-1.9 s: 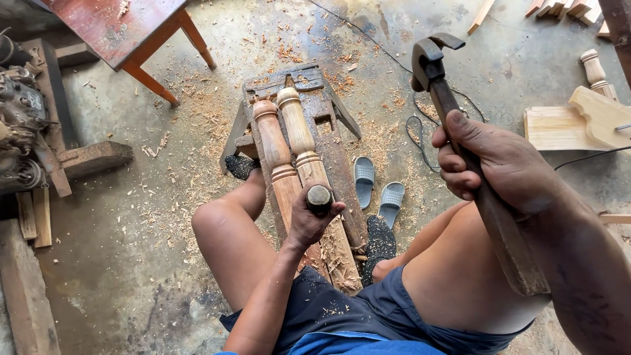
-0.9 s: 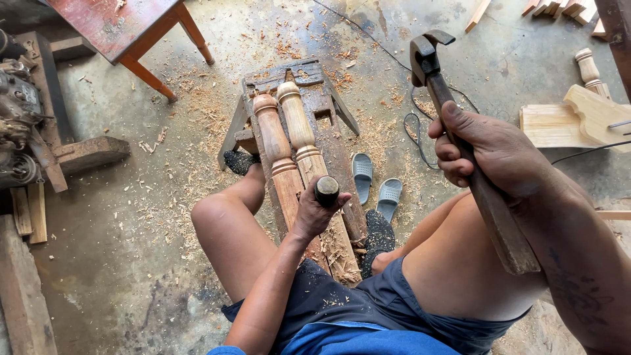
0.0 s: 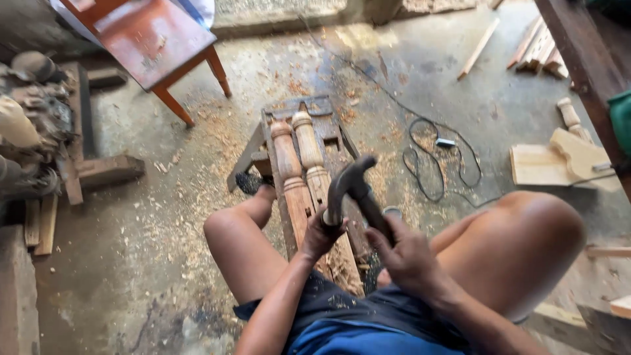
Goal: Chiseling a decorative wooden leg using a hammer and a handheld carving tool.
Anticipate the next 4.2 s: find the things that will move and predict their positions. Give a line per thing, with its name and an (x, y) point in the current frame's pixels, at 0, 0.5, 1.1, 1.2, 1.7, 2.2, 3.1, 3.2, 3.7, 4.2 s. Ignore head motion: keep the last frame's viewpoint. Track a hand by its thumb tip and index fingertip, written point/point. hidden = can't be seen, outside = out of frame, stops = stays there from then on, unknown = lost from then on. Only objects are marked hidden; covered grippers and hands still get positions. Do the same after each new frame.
claw hammer with wooden handle: (367, 204) (356, 231) (374, 228) (380, 223) (396, 248) (390, 246) (388, 245) stops
chisel with black wrapped handle: (328, 223) (331, 237) (314, 189) (313, 183) (304, 183) (321, 200) (326, 197) stops
left hand: (348, 229)/(339, 218) (347, 233)/(335, 209) (327, 186)/(320, 184) (327, 179)/(318, 177) (323, 174)/(315, 174) (340, 198)/(331, 193) (342, 188)/(331, 183) (344, 188)/(334, 183) (342, 193)/(332, 186) (348, 190)/(338, 184)
right hand: (370, 244)/(375, 234) (360, 251)/(370, 243) (369, 248)/(375, 250) (378, 240)/(379, 249) (395, 237)/(388, 251) (389, 238)/(382, 252) stops

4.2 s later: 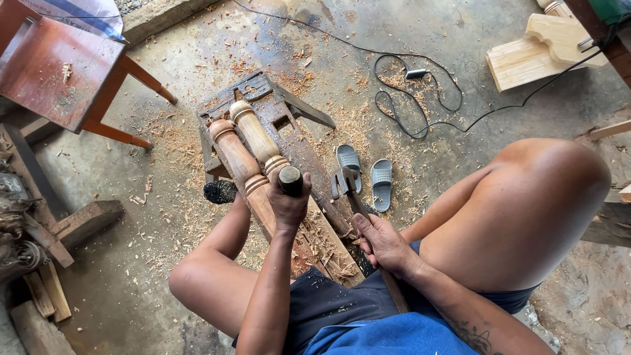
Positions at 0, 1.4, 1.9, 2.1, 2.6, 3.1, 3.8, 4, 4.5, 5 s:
claw hammer with wooden handle: (363, 219) (325, 222) (355, 215) (354, 214) (353, 212) (356, 202) (347, 191) (319, 187) (320, 194) (360, 184)
chisel with black wrapped handle: (291, 185) (296, 213) (285, 178) (282, 178) (286, 180) (286, 182) (289, 185) (288, 185) (288, 187) (278, 180)
left hand: (309, 175)/(297, 171) (313, 204)/(303, 191) (306, 167)/(292, 163) (303, 170)/(290, 163) (305, 172)/(290, 162) (304, 174)/(289, 163) (307, 177)/(295, 169) (304, 179)/(289, 166) (306, 177)/(291, 165) (300, 172)/(290, 170)
right hand: (358, 216)/(359, 233) (328, 231)/(345, 215) (349, 232)/(348, 235) (349, 229)/(345, 228) (347, 226)/(344, 228) (351, 218)/(349, 218) (324, 212)/(332, 193) (317, 205)/(332, 203) (322, 215)/(338, 206) (353, 201)/(356, 209)

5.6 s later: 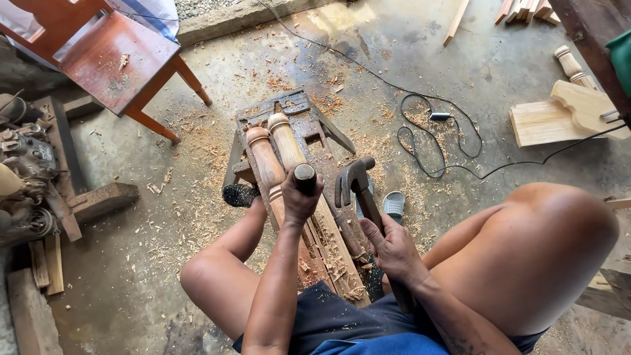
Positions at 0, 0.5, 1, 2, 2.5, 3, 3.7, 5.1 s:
claw hammer with wooden handle: (372, 213) (370, 205) (349, 192) (354, 206) (405, 229) (403, 236) (373, 209) (365, 223)
chisel with black wrapped handle: (305, 182) (308, 179) (306, 191) (311, 187) (267, 191) (281, 202) (291, 206) (293, 238)
left hand: (322, 177)/(312, 170) (324, 175)/(314, 166) (320, 179)/(308, 167) (328, 180)/(316, 167) (278, 194)/(276, 181) (302, 189)/(293, 191) (307, 195)/(298, 190) (308, 223)/(309, 222)
right hand: (363, 222)/(360, 222) (365, 221)/(362, 221) (340, 195)/(354, 193) (350, 218)/(359, 216) (400, 219)/(396, 234) (398, 226)/(394, 241) (350, 235)/(357, 226) (361, 242)/(369, 239)

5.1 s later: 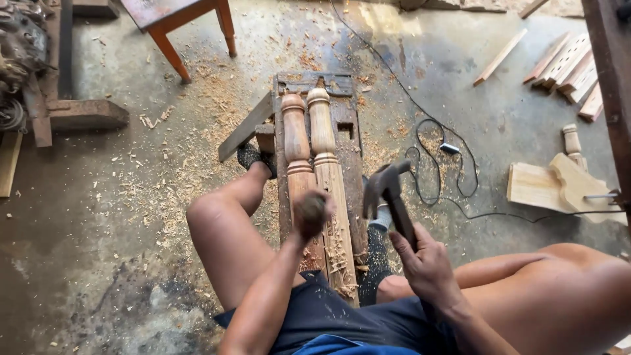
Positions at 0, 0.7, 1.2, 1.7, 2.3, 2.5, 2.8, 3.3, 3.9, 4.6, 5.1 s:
claw hammer with wooden handle: (400, 217) (406, 224) (365, 224) (372, 218) (407, 225) (401, 228) (433, 220) (399, 225) (405, 227) (402, 230) (417, 250)
chisel with black wrapped handle: (312, 213) (318, 203) (321, 213) (329, 204) (324, 197) (326, 203) (329, 199) (331, 199) (314, 202) (316, 219) (322, 220)
left hand: (331, 203)/(332, 203) (340, 196)/(334, 194) (349, 196)/(341, 194) (354, 195)/(346, 188) (344, 193)/(337, 190) (345, 196)/(339, 193) (349, 194)/(341, 188) (353, 192)/(346, 185) (330, 195)/(326, 191) (338, 210)/(332, 206) (345, 215)/(337, 208)
right hand: (394, 234)/(397, 234) (397, 240)/(399, 249) (366, 240)/(382, 237) (375, 235)/(389, 229) (398, 243)/(401, 248) (392, 245)/(397, 244) (418, 254)/(418, 248) (397, 256)/(404, 244) (397, 245)/(401, 243) (392, 245)/(395, 247) (408, 281)/(411, 268)

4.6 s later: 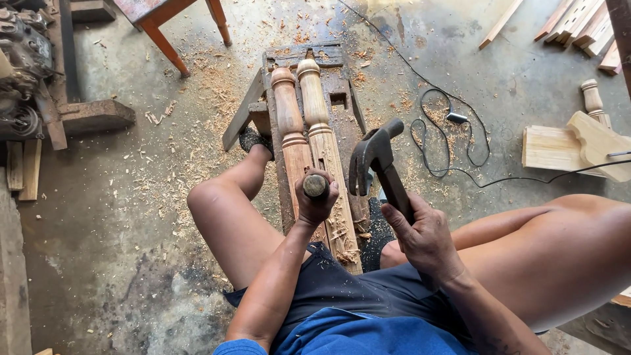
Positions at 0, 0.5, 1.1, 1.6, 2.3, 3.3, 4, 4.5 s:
claw hammer with wooden handle: (395, 192) (403, 202) (428, 234) (401, 191) (380, 199) (405, 193) (359, 205) (370, 205)
chisel with black wrapped handle: (314, 192) (320, 193) (332, 188) (299, 169) (338, 193) (312, 178) (319, 193) (331, 196)
left hand: (335, 183)/(330, 179) (342, 186)/(334, 180) (349, 178)/(342, 174) (313, 161)/(307, 158) (364, 191)/(356, 176) (332, 173)/(322, 166) (342, 178)/(336, 176) (353, 192)/(349, 175)
right hand: (385, 207)/(390, 210) (394, 231)/(398, 221) (377, 228)/(388, 215) (392, 209)/(397, 213) (382, 219)/(397, 216) (395, 212)/(397, 217) (365, 224)/(381, 218) (376, 226)/(388, 219)

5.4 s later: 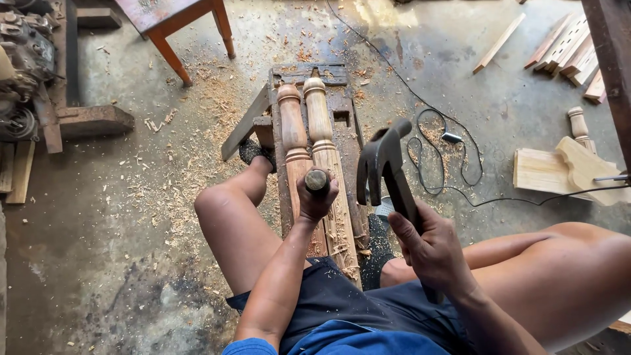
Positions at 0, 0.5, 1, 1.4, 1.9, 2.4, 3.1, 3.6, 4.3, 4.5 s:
claw hammer with wooden handle: (401, 195) (373, 194) (373, 215) (519, 220) (477, 193) (497, 194) (522, 183) (494, 194) (466, 169) (489, 107)
chisel with black wrapped handle: (317, 186) (327, 192) (320, 194) (318, 185) (355, 140) (352, 160) (335, 139) stops
chisel with worn brown wooden handle: hidden hidden hidden hidden (378, 211) (378, 211) (367, 231) (336, 124) (317, 133) (308, 134)
left hand: (334, 181)/(330, 179) (346, 180)/(340, 177) (343, 182)/(337, 181) (344, 177)/(334, 175) (368, 142)/(380, 136) (358, 160)/(371, 159) (374, 240)/(378, 215) (344, 137)/(343, 134) (342, 146)/(335, 146) (333, 146)/(327, 154)
right hand: (393, 218)/(392, 223) (372, 215)/(383, 215) (374, 235)/(390, 239) (507, 245)/(487, 247) (486, 208)/(464, 223) (508, 206)/(484, 222) (531, 189)/(506, 206) (505, 186)/(481, 208) (462, 184)/(444, 172) (472, 139)/(480, 151)

